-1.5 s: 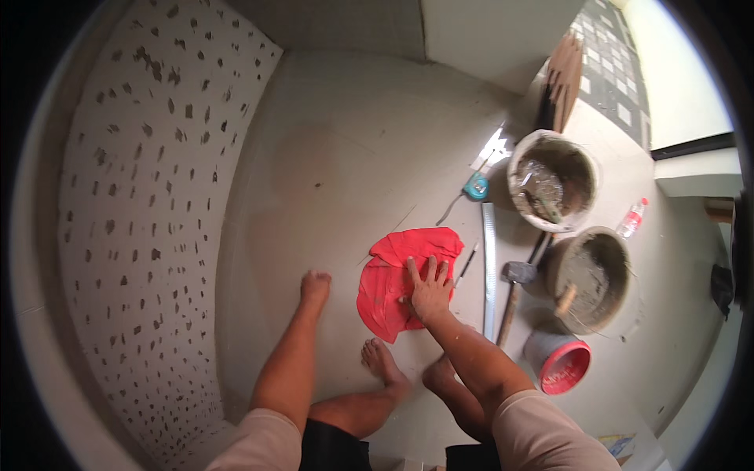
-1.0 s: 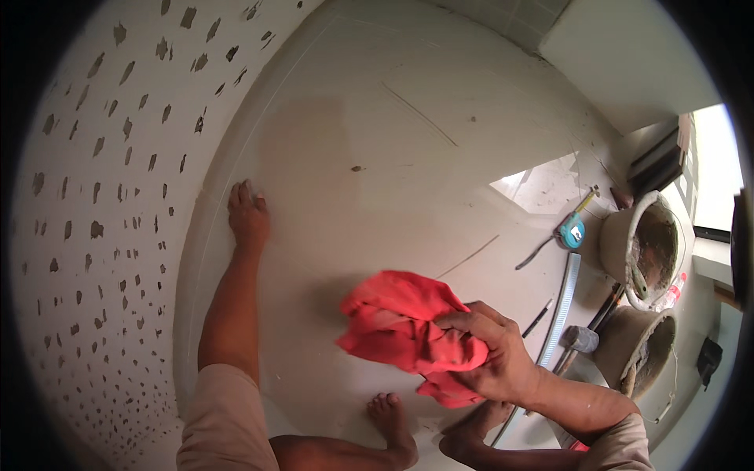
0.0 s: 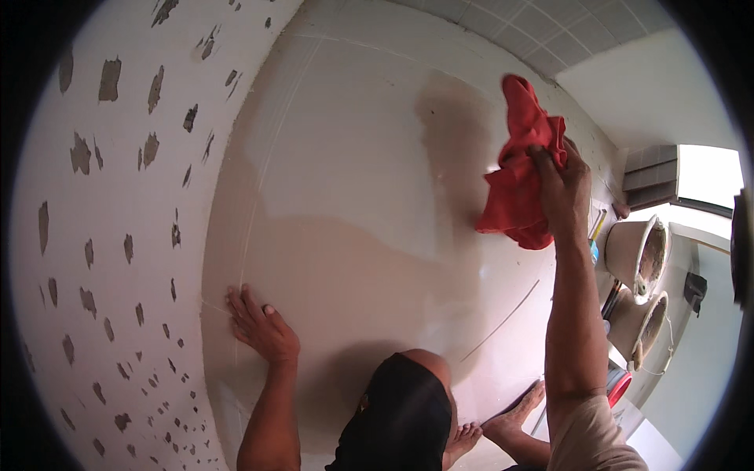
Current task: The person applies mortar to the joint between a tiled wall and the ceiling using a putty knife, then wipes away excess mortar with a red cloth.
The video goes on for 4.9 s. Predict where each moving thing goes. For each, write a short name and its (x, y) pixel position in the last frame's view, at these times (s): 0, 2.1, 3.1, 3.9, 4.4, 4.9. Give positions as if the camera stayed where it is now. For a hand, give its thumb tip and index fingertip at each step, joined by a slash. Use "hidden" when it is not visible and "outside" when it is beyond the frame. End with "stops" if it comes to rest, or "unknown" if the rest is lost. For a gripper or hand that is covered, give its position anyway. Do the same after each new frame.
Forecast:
red cloth: (522, 171) (443, 60) (522, 96) (577, 150) (559, 190) (566, 227)
left hand: (267, 307)/(242, 290) (275, 313)/(246, 298) (275, 314)/(245, 297) (270, 313)/(245, 298) (280, 313)/(255, 292) (271, 312)/(259, 287)
right hand: (525, 147)/(529, 134) (429, 49)/(437, 29) (518, 86)/(523, 65) (599, 143)/(606, 135) (555, 210)/(567, 179) (569, 248)/(575, 214)

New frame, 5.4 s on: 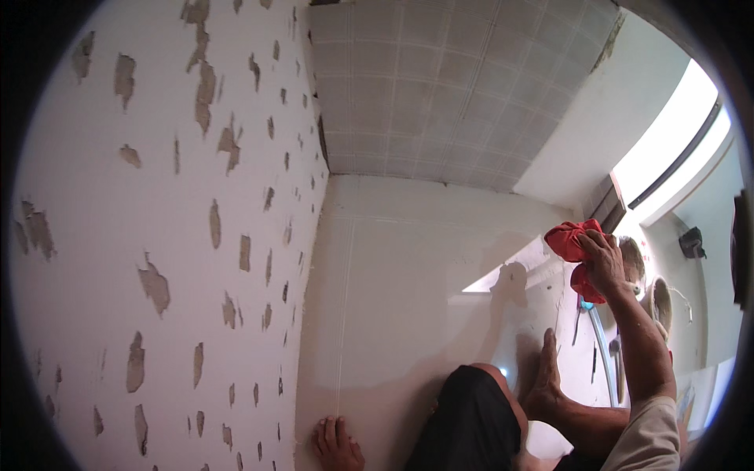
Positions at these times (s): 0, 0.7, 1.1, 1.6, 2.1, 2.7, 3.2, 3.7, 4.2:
red cloth: (580, 253) (556, 221) (572, 212) (572, 209) (555, 232) (555, 232) (555, 232) (562, 223) (578, 228)
left hand: (352, 439)/(340, 419) (357, 439)/(343, 422) (356, 443)/(341, 427) (358, 439)/(336, 423) (353, 436)/(335, 422) (353, 440)/(336, 422) (356, 438)/(334, 422) (347, 441)/(324, 425) (333, 413)/(314, 400)
right hand: (588, 261)/(579, 237) (558, 242)/(544, 218) (574, 237)/(558, 216) (566, 201)/(568, 192) (570, 129)/(566, 102) (536, 22)/outside (543, 267)/(541, 242) (561, 263)/(562, 251) (558, 261)/(565, 251)

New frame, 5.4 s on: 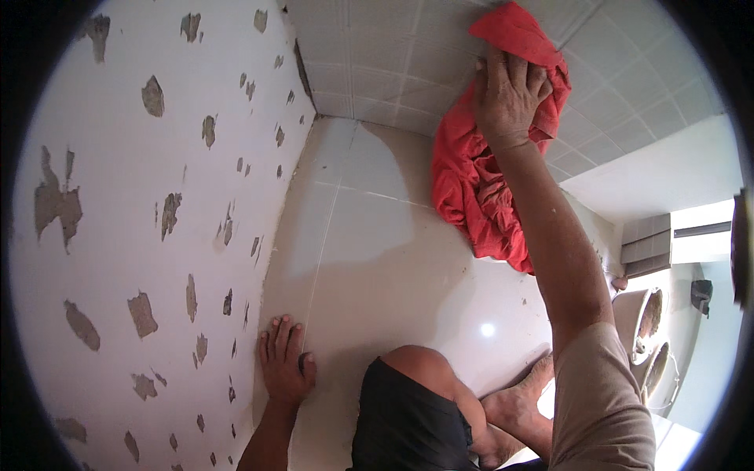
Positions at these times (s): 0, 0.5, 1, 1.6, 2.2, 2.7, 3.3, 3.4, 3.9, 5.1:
red cloth: (489, 159) (467, 160) (549, 106) (527, 41) (501, 163) (451, 174) (524, 213) (558, 228) (327, 144) (571, 268)
left hand: (307, 353)/(296, 327) (301, 354)/(290, 330) (303, 351)/(291, 327) (304, 350)/(293, 326) (299, 348)/(287, 325) (296, 349)/(284, 326) (288, 349)/(276, 325) (295, 347)/(284, 321) (303, 350)/(295, 325) (298, 348)/(289, 322)
right hand: (473, 73)/(482, 42) (452, 110)/(453, 88) (541, 29)/(548, 19) outside (544, 138)/(571, 145) (433, 176)/(449, 156) (507, 225)/(510, 221) (536, 237)/(535, 222) (322, 175)/(325, 135) (565, 262)/(577, 245)

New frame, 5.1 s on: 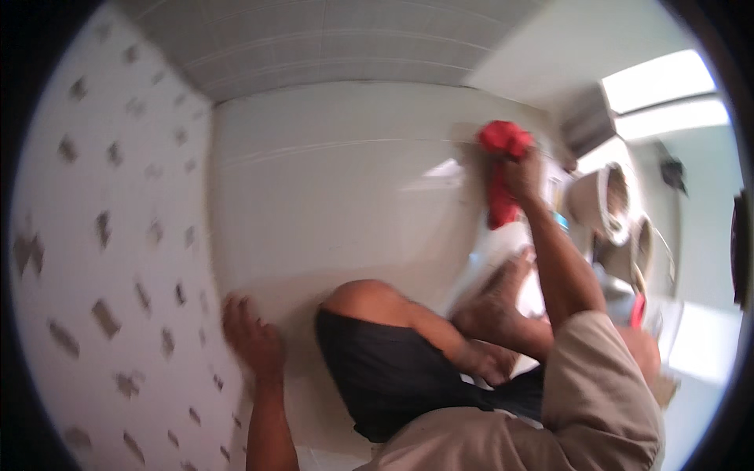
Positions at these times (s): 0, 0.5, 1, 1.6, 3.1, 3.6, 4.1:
red cloth: (503, 159) (471, 157) (525, 130) (528, 139) stops
right hand: (503, 159)/(511, 140) (485, 161)/(489, 134) (531, 147)/(539, 125) (505, 211)/(508, 200) (494, 215)/(497, 206) stops

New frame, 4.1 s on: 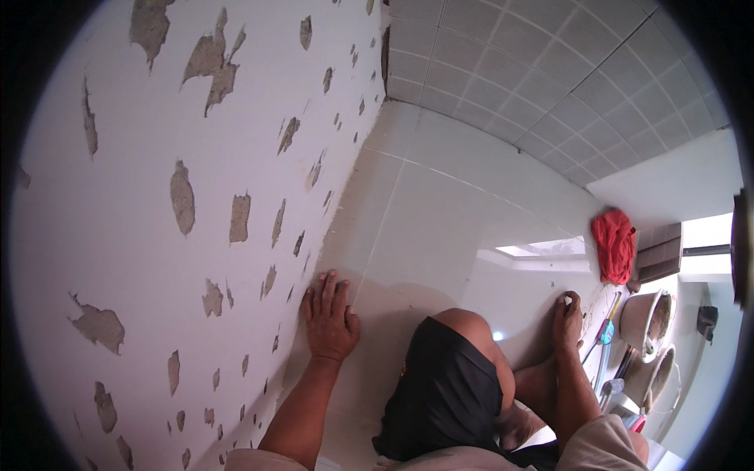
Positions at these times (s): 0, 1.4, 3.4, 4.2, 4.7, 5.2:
left hand: (348, 310)/(345, 282) (349, 313)/(349, 282) (345, 309)/(342, 279) (342, 311)/(340, 281) (341, 305)/(334, 279) (333, 298)/(324, 271)
right hand: (564, 300)/(569, 293) (563, 301)/(568, 294) (561, 299)/(565, 293) (560, 300)/(565, 294) (554, 298)/(561, 290) (614, 358)/(614, 362)

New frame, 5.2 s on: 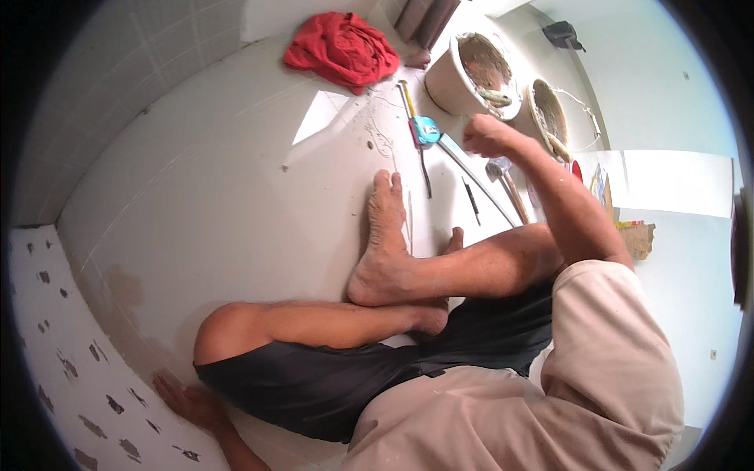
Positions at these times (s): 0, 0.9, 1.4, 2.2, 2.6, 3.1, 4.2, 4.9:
left hand: (179, 386)/(159, 374) (175, 385)/(164, 383) (156, 405)/(143, 393) (145, 337)/(149, 350) (130, 368)/(125, 369) (130, 309)/(125, 309) (257, 228)/(241, 247) (273, 184)/(247, 199)
right hand: (467, 142)/(472, 145) (516, 200)/(512, 206) (387, 258)/(377, 251) (409, 240)/(402, 236) (454, 215)/(452, 213) (483, 230)/(480, 229) (505, 381)/(502, 385) (472, 416)/(473, 423)

